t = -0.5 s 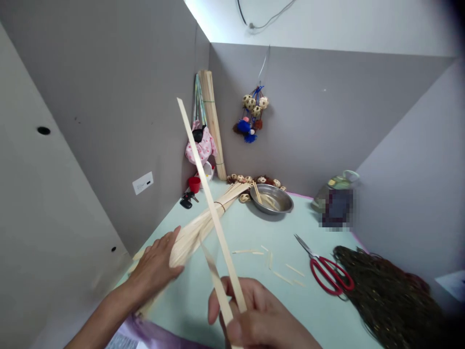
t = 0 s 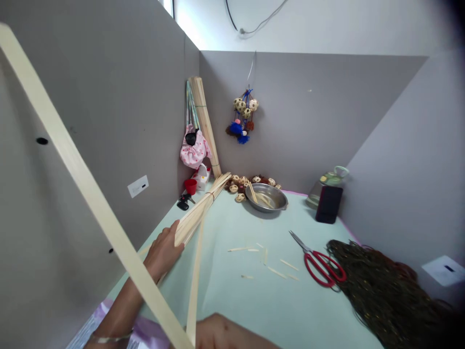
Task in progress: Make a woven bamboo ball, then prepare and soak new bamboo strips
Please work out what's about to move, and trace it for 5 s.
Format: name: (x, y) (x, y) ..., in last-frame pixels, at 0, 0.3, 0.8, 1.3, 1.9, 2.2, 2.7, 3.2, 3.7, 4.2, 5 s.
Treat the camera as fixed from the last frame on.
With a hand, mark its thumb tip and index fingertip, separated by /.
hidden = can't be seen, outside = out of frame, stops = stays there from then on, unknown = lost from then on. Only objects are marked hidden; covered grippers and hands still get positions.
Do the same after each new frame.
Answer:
handful of flat bamboo strips: (120, 242) (173, 236) (225, 230) (215, 233) (209, 235) (209, 235) (202, 237) (202, 240) (204, 241) stops
tied, fanned bundle of bamboo strips: (187, 225) (188, 229) (185, 231) (183, 231) stops
left hand: (180, 242)/(178, 221) (181, 243)/(177, 224) (158, 263)/(155, 271) (156, 263)/(160, 269) (157, 266)/(158, 264) (157, 253)/(155, 254) (175, 260)/(173, 251) (168, 258)/(163, 245) (177, 269)/(176, 259) (168, 262)/(168, 269) (159, 267)/(161, 267)

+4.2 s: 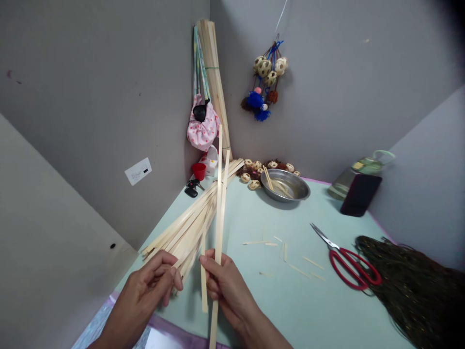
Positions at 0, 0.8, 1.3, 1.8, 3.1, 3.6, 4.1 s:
handful of flat bamboo strips: (219, 238) (222, 237) hidden hidden (216, 243) (216, 248) (216, 254)
left hand: (178, 263)/(178, 269) (168, 266)/(170, 263) (162, 265)/(168, 261) (155, 271)/(162, 264) (184, 260)/(182, 249) (169, 254)/(174, 238) (166, 255)/(170, 247)
right hand: (200, 254)/(206, 259) (216, 253)/(213, 253) unknown

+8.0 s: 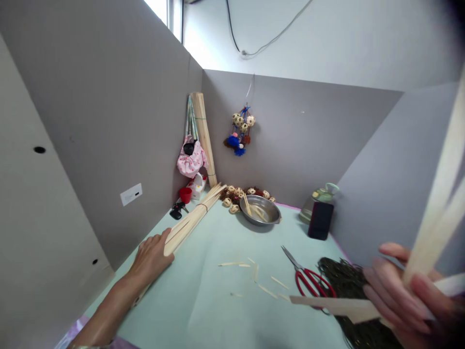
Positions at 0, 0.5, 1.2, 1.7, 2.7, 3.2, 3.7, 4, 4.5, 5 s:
handful of flat bamboo strips: hidden (342, 212) (349, 210) (260, 156) (256, 159) (229, 169) (240, 181) (276, 190) (270, 236) (269, 239)
tied, fanned bundle of bamboo strips: (182, 233) (203, 208) stops
left hand: (167, 252)/(170, 230) (195, 248)/(195, 230) (271, 220)/(270, 215) (266, 189)/(266, 190) (264, 184)/(264, 192) (241, 167)/(245, 173) (261, 192)/(258, 199) (273, 199)/(269, 206) (264, 238)/(263, 257) (263, 244)/(260, 257)

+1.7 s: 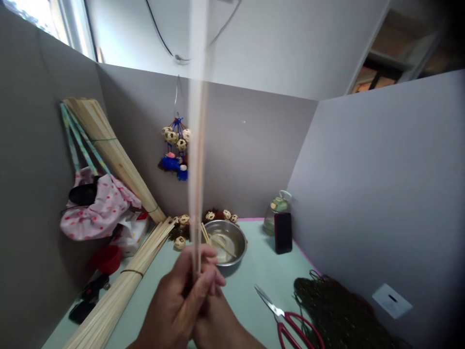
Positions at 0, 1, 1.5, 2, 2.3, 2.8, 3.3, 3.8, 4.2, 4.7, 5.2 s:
handful of flat bamboo strips: (196, 199) (196, 195) (143, 240) (177, 237) (228, 254) (236, 321) (236, 315) stops
left hand: (211, 265)/(214, 256) (208, 250)/(212, 255) (158, 240)/(170, 245) (204, 278)/(203, 284) (225, 288)/(223, 290) (228, 334)/outside (228, 337)/outside outside (222, 339)/outside (222, 335)/outside (229, 339)/outside

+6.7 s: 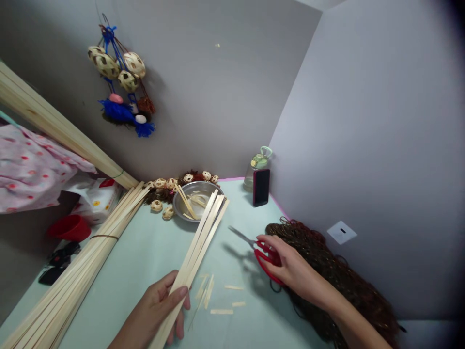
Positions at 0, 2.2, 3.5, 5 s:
handful of flat bamboo strips: (190, 269) hidden (178, 214) (172, 211)
red-handled scissors: (263, 252) (239, 293) hidden (220, 298)
right hand: (261, 261)/(254, 241) (226, 288)/(224, 310) (161, 241)/(157, 265) (165, 236)/(169, 240)

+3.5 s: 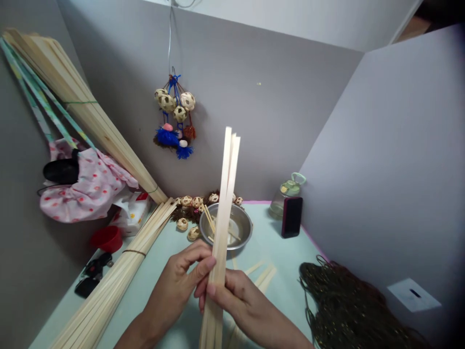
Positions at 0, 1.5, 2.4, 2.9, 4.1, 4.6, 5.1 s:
handful of flat bamboo strips: (220, 247) (213, 242) (216, 232) (232, 218) (211, 222) (226, 225) (243, 234)
left hand: (215, 254)/(216, 267) (200, 247)/(199, 254) (202, 248)/(195, 261) (217, 263)/(214, 272) (216, 268)/(217, 274) (224, 268)/(217, 266) (236, 294)/(234, 252)
right hand: (208, 281)/(199, 307) (208, 271)/(208, 274) (198, 290)/(204, 293) (219, 263)/(222, 274) (220, 271)/(221, 278) (217, 267)/(219, 269) (236, 241)/(231, 245)

